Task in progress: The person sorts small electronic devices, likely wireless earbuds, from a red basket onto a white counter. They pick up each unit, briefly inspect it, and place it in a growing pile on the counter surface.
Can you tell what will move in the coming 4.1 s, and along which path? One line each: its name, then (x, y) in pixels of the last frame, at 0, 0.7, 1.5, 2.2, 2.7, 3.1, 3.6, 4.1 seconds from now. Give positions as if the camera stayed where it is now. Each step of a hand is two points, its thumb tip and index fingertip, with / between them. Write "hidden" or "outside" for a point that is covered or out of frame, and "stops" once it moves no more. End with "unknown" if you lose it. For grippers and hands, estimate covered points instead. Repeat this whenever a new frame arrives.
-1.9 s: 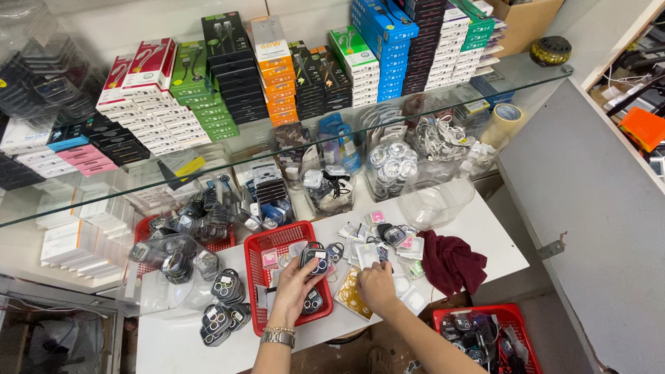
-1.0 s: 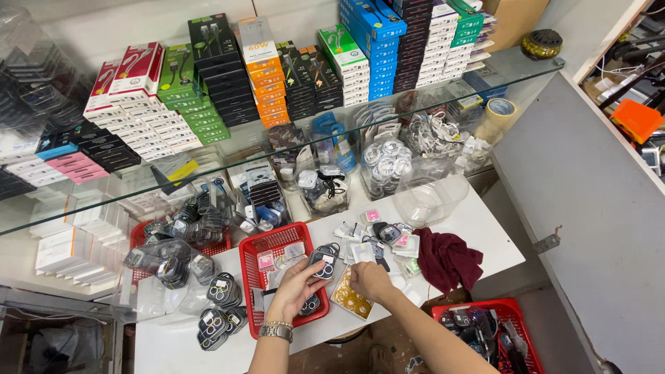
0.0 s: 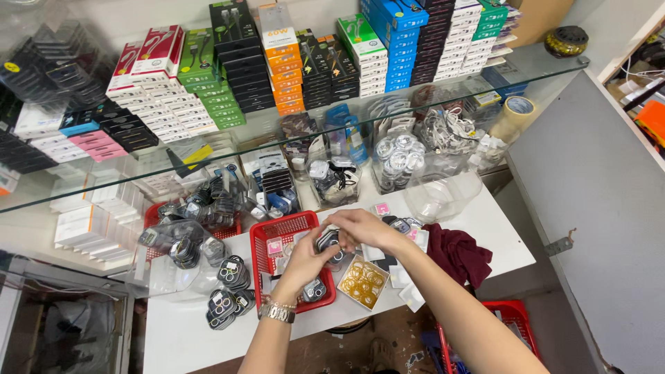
stack of black lens protector cases: (329, 243) (302, 231) (274, 233) (225, 296) stops
small banded bundle of lens protector cases: (338, 241) (338, 241) (338, 241) (338, 241) (338, 241) (334, 243) (325, 222) (309, 228)
clear lens protector case: hidden (311, 286) (311, 286) (311, 286) (311, 286) (314, 283) (300, 260) (289, 246)
left hand: (332, 248)/(327, 227) (301, 230)/(300, 224) (230, 255)/(237, 248) (215, 303)/(208, 304) (291, 270)/(289, 267) (315, 293)/(304, 275) (292, 262)/(294, 256) (277, 248)/(284, 239)
right hand: (333, 218)/(326, 227) (311, 227)/(320, 236) (279, 229)/(274, 230) (229, 296)/(232, 284) (345, 242)/(337, 232) (341, 248)/(334, 232) (327, 221)/(321, 212) (317, 231)/(315, 222)

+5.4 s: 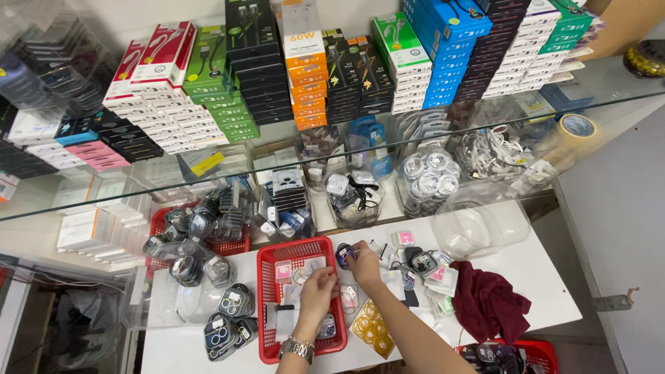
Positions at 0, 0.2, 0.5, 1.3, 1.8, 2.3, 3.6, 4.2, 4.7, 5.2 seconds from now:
banded bundle of dark lens protector cases: (422, 262) (422, 262) (412, 253) (433, 236) (402, 248) (407, 259) (412, 271) (405, 252) (438, 271) (442, 326)
small packet with pink label: hidden hidden hidden (396, 240) (374, 308) (362, 275) hidden hidden hidden hidden
left hand: (333, 276)/(334, 269) (334, 266)/(336, 262) (373, 259)/(373, 256) (386, 245)/(390, 237) (368, 299)/(368, 290) (353, 277)/(354, 271) (382, 260)/(376, 254) (386, 244)/(389, 235) (387, 270)/(382, 263) (426, 333)/(421, 317)
right hand: (348, 257)/(355, 247) (348, 252)/(353, 246) (409, 257)/(421, 247) (438, 236)/(433, 230) (410, 259)/(403, 234) (409, 256)/(401, 252) (412, 267)/(409, 266) (415, 253)/(409, 240) (450, 270)/(439, 261) (452, 317)/(437, 318)

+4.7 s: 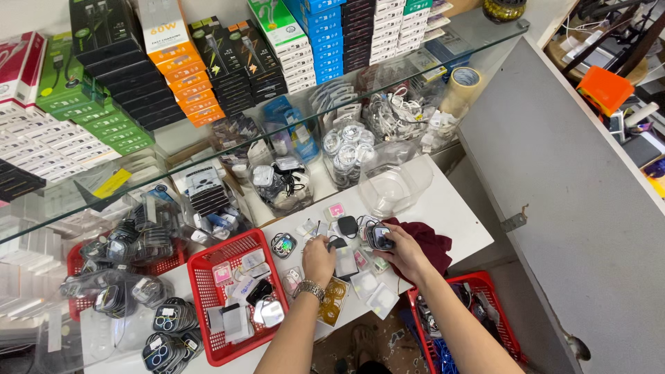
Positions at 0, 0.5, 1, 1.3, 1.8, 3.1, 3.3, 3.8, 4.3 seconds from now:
banded bundle of dark lens protector cases: (379, 237) (395, 286) (376, 268) (361, 266) (367, 242) (324, 242) (326, 231) (295, 249) (291, 247)
dark lens protector case: hidden hidden hidden hidden hidden (309, 252) (296, 256) (270, 266) (261, 274)
left hand: (334, 247)/(328, 241) (379, 296)/(372, 283) (344, 246)/(340, 238) (330, 246)/(321, 242) (341, 235)/(335, 231) (297, 237)/(309, 216) (291, 252)/(301, 234) (269, 260)/(281, 242) (256, 275)/(263, 250)
right hand: (390, 233)/(379, 227) (402, 276)/(389, 280) (385, 262)/(379, 258) (371, 261)/(365, 256) (379, 239)/(370, 233) (337, 235)/(330, 223) (334, 228)/(327, 222) (305, 248)/(297, 233) (295, 244)/(288, 238)

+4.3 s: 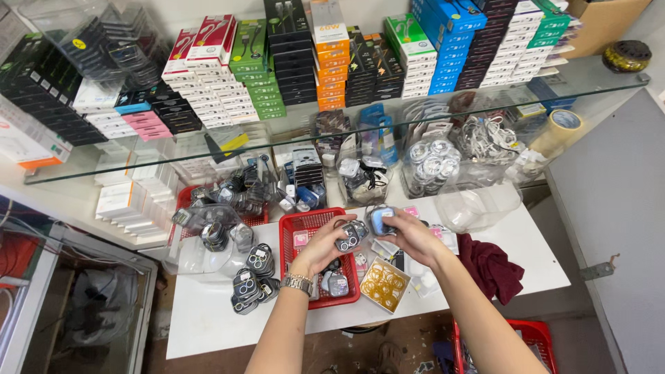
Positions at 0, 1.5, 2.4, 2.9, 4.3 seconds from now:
banded bundle of dark lens protector cases: (381, 220) (357, 243) (351, 235) (390, 201) (354, 233)
dark lens protector case: (350, 235) hidden (309, 283) stops
grey lens protector case: (338, 284) (341, 291) (330, 235) (328, 232) hidden
left hand: (347, 234)/(355, 217) (342, 287)/(336, 275) (323, 238)/(325, 224) (322, 228)/(327, 219) (342, 229)/(349, 230)
right hand: (387, 217)/(378, 213) (367, 243)/(362, 233) (363, 235)/(357, 225) (403, 204)/(395, 201) (377, 261)/(376, 260)

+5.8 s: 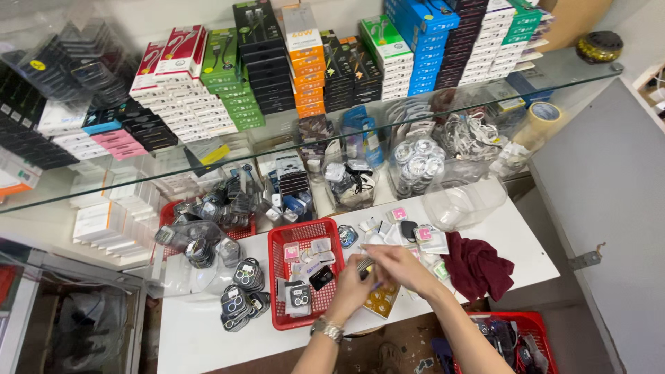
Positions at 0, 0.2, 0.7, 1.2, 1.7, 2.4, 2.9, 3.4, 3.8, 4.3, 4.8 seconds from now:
banded bundle of dark lens protector cases: (366, 269) (363, 251) (401, 226) (400, 208) (363, 217) (359, 220) (359, 220) (359, 220) hidden hidden hidden
dark lens protector case: (299, 296) (299, 296) (299, 296) (299, 296) (299, 296) (299, 296) (300, 303) (303, 253) (315, 243) (315, 241) (319, 246)
left hand: (374, 270)/(367, 259) (367, 245)/(358, 238) (371, 231)/(368, 223) (372, 226)/(369, 216) (344, 208)/(343, 199) (274, 234)/(279, 229) (262, 258)/(269, 252) (293, 251)/(297, 244) (309, 241)/(312, 237) (310, 238)/(313, 237) (314, 240)/(320, 239)
right hand: (378, 257)/(367, 252) (387, 252)/(377, 252) (409, 220)/(400, 221) (407, 204)/(402, 206) (368, 215)/(371, 211) (304, 273)/(300, 269) (297, 297)/(308, 277) (306, 248)/(307, 241) (349, 247)/(339, 221) (351, 254)/(341, 226) (353, 252)/(347, 229)

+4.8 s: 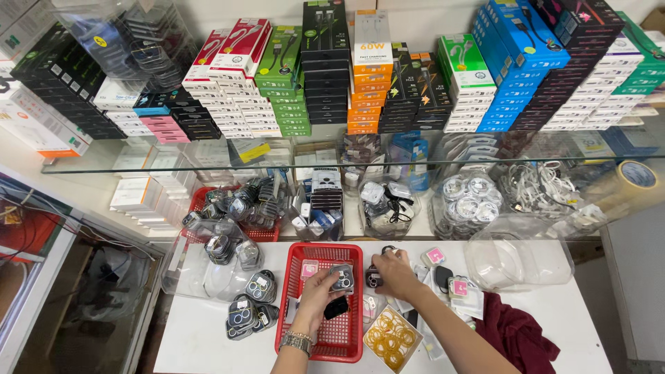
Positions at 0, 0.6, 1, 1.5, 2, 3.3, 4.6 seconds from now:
small banded bundle of lens protector cases: (374, 276) (369, 266) (382, 261) (382, 269) (409, 270) (361, 267) (392, 310)
dark lens protector case: (342, 278) (358, 263) (347, 267) (357, 275) (358, 272) hidden hidden
left hand: (338, 273)/(344, 271) (358, 273)/(363, 267) (342, 279)/(341, 257) (348, 282)/(354, 267) (345, 276)/(351, 264) (354, 261)/(365, 256) (394, 306)/(401, 306)
right hand: (377, 294)/(375, 266) (365, 286)/(376, 263) (387, 275)/(388, 262) (386, 281)/(385, 267) (418, 283)/(409, 266) (357, 287)/(358, 252) (411, 313)/(411, 303)

